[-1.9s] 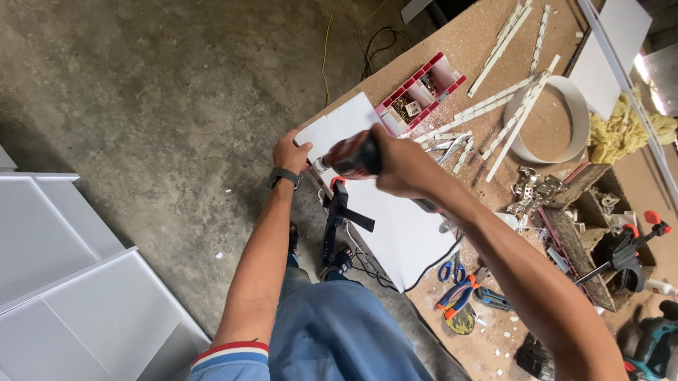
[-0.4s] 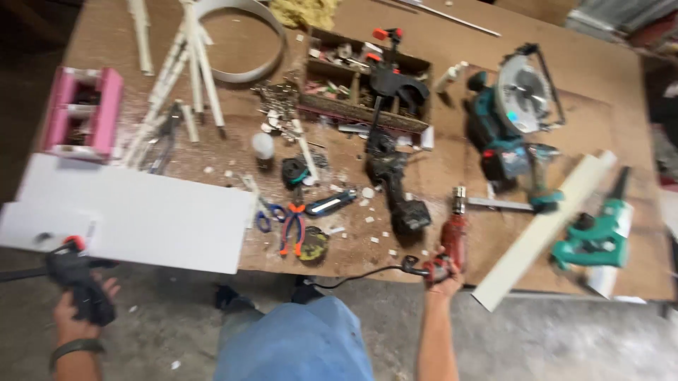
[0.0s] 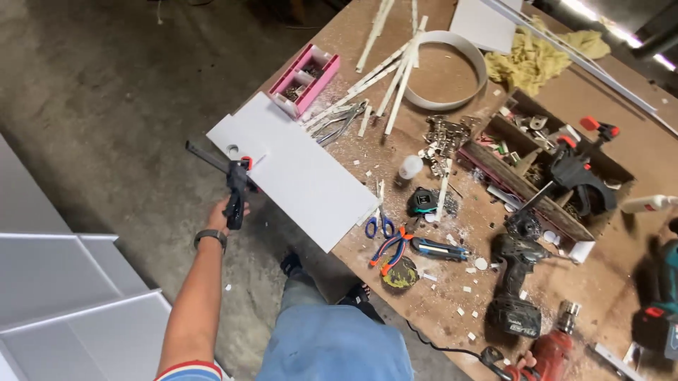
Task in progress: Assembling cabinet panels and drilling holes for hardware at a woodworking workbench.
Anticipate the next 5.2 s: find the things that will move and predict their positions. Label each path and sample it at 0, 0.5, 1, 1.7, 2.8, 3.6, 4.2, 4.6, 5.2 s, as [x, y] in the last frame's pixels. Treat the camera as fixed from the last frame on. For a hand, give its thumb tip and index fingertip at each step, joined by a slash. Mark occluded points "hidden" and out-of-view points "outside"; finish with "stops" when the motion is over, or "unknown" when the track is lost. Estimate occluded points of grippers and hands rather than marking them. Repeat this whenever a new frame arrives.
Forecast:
black bar clamp with orange pads: [236, 185] [239, 184] [255, 189] [269, 189] [353, 301] [384, 326] [369, 303] [359, 273] [347, 264]
small white template with a hole: [237, 143] [237, 143] [241, 141] [234, 137] [253, 206] [295, 217] [308, 221] [316, 221] [316, 219]
left hand: [230, 193]/[241, 192] [231, 192]/[236, 189] [226, 147]/[207, 138] [224, 138]/[218, 128] [247, 230]/[238, 223] [281, 202]/[289, 189] [296, 239]/[326, 205] [307, 241]/[331, 209] [308, 244]/[333, 209]

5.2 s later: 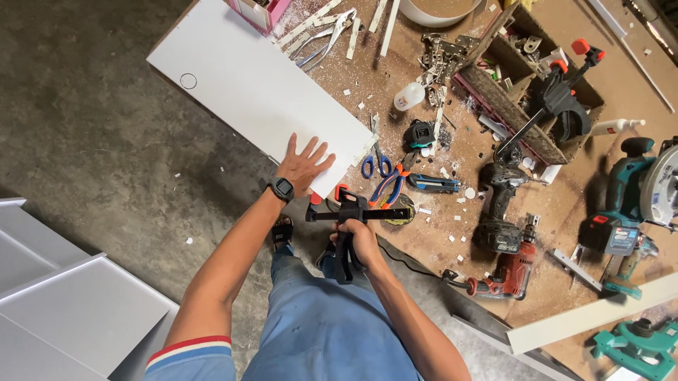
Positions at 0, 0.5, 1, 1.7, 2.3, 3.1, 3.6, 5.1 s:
black bar clamp with orange pads: [353, 214] [352, 214] [350, 218] [333, 205] [326, 187] [324, 184] [331, 188] [335, 195]
small white template with a hole: [316, 169] [309, 160] [310, 161] [283, 151] [283, 150] [284, 148] [285, 149] [274, 139]
large white cabinet panel: [262, 93] [262, 93] [262, 93] [238, 84] stops
left hand: [307, 197]/[334, 157] [296, 169]/[284, 172] [311, 174]/[305, 179] [285, 163]/[282, 180] [283, 161]/[284, 175] [282, 163]/[280, 172] [279, 166]/[280, 175] [236, 145]/[249, 137]
right hand: [345, 227]/[339, 225] [343, 226]/[336, 224] [343, 230]/[338, 229] [326, 214]/[322, 216] [319, 197]/[319, 198] [317, 197]/[317, 197] [325, 200]/[323, 201] [328, 207]/[325, 209]

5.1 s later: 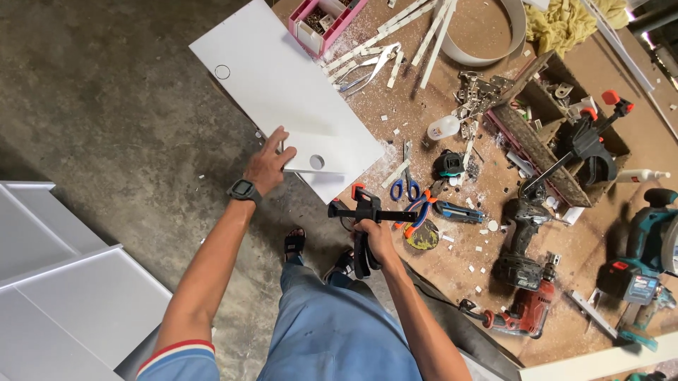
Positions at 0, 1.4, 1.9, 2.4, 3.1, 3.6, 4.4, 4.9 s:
black bar clamp with orange pads: [368, 214] [369, 211] [366, 209] [365, 206] [364, 204] [361, 204] [353, 210] [340, 206]
small white template with a hole: [314, 155] [326, 178] [328, 179] [328, 177] [323, 169] stops
left hand: [277, 157]/[291, 151] [311, 192]/[345, 167] [319, 183]/[348, 168] [320, 183]/[347, 168] [322, 188]/[289, 178] [331, 186]/[328, 185] [331, 189]/[334, 186] [333, 191]/[336, 193]
right hand: [360, 225]/[356, 226] [363, 223]/[358, 225] [359, 220]/[355, 225] [358, 216]/[354, 221] [357, 214]/[354, 217] [355, 213]/[353, 213] [348, 222]/[345, 223] [335, 219]/[335, 223]

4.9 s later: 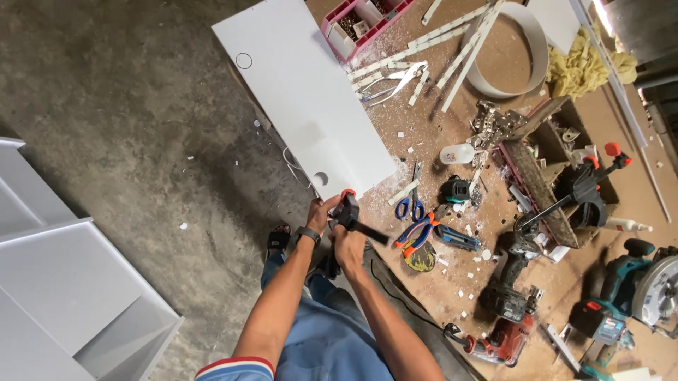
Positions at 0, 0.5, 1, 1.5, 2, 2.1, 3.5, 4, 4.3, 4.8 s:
red corded drill: [509, 339] [509, 339] [509, 339] [509, 339] [509, 339] [509, 339] hidden hidden hidden [584, 296]
black bar clamp with orange pads: [346, 217] [354, 222] [354, 222] [352, 223] [354, 223] [353, 224] [353, 232] stops
large white cabinet panel: [304, 97] [304, 97] [304, 97] [304, 97] [304, 97] [304, 97] [313, 110] stops
left hand: [337, 198]/[338, 200] [338, 196]/[338, 196] [338, 196]/[337, 200] [339, 198]/[337, 205] [339, 197]/[338, 204] [340, 199]/[339, 207] [312, 165]/[291, 149] [320, 178]/[311, 181] [315, 181]/[315, 189] [312, 168]/[310, 186]
right hand: [338, 229]/[337, 233] [337, 245]/[340, 240] [334, 240]/[340, 252] stops

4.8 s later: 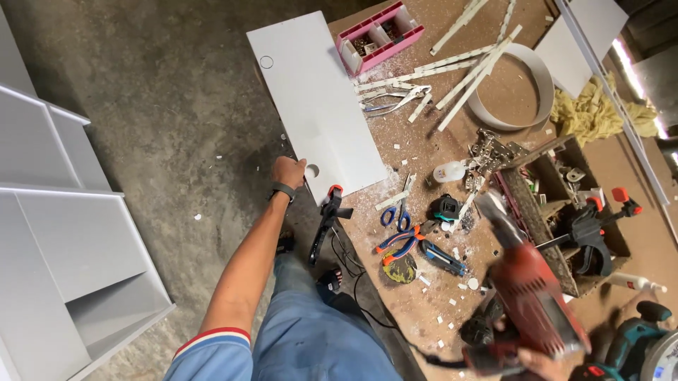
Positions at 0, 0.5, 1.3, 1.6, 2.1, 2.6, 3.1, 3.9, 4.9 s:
red corded drill: [532, 296] [312, 140] [274, 159] [285, 154] [290, 155] [290, 154] [292, 153] [295, 153] [300, 155]
right hand: [483, 338]/[485, 301] [364, 185]/[343, 138] [331, 188]/[313, 156] [334, 185]/[324, 152] [329, 186]/[322, 154] [335, 185]/[319, 154] [339, 186]/[316, 151] [335, 186]/[317, 154] [332, 189]/[314, 155]

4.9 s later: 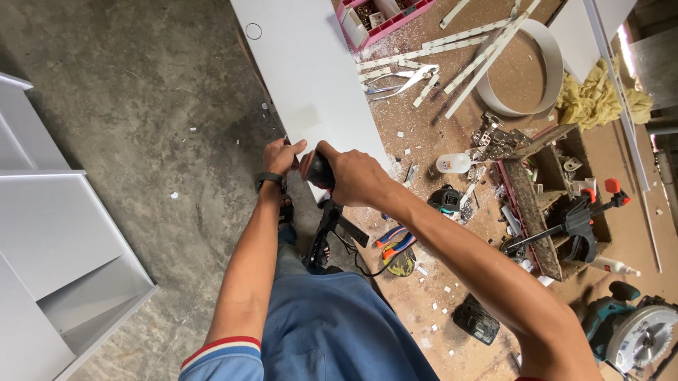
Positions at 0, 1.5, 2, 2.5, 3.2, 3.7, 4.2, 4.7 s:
red corded drill: [319, 169] [493, 365] [494, 360] stops
black bar clamp with orange pads: [331, 219] [331, 219] [331, 219] [331, 219] [341, 208] [434, 318] [455, 248] [466, 252]
small white template with a hole: [312, 146] [307, 148] [316, 155] [316, 160] [329, 160] [285, 125] [391, 228] [388, 229]
left hand: [304, 141]/[298, 151] [300, 170]/[302, 165] [304, 188]/[311, 186] [302, 164]/[300, 173] [316, 166]/[312, 176] [278, 135]/[277, 146] [374, 220]/[367, 228] [312, 175]/[312, 156]
right hand: [341, 190]/[320, 150] outside/[484, 357] unknown

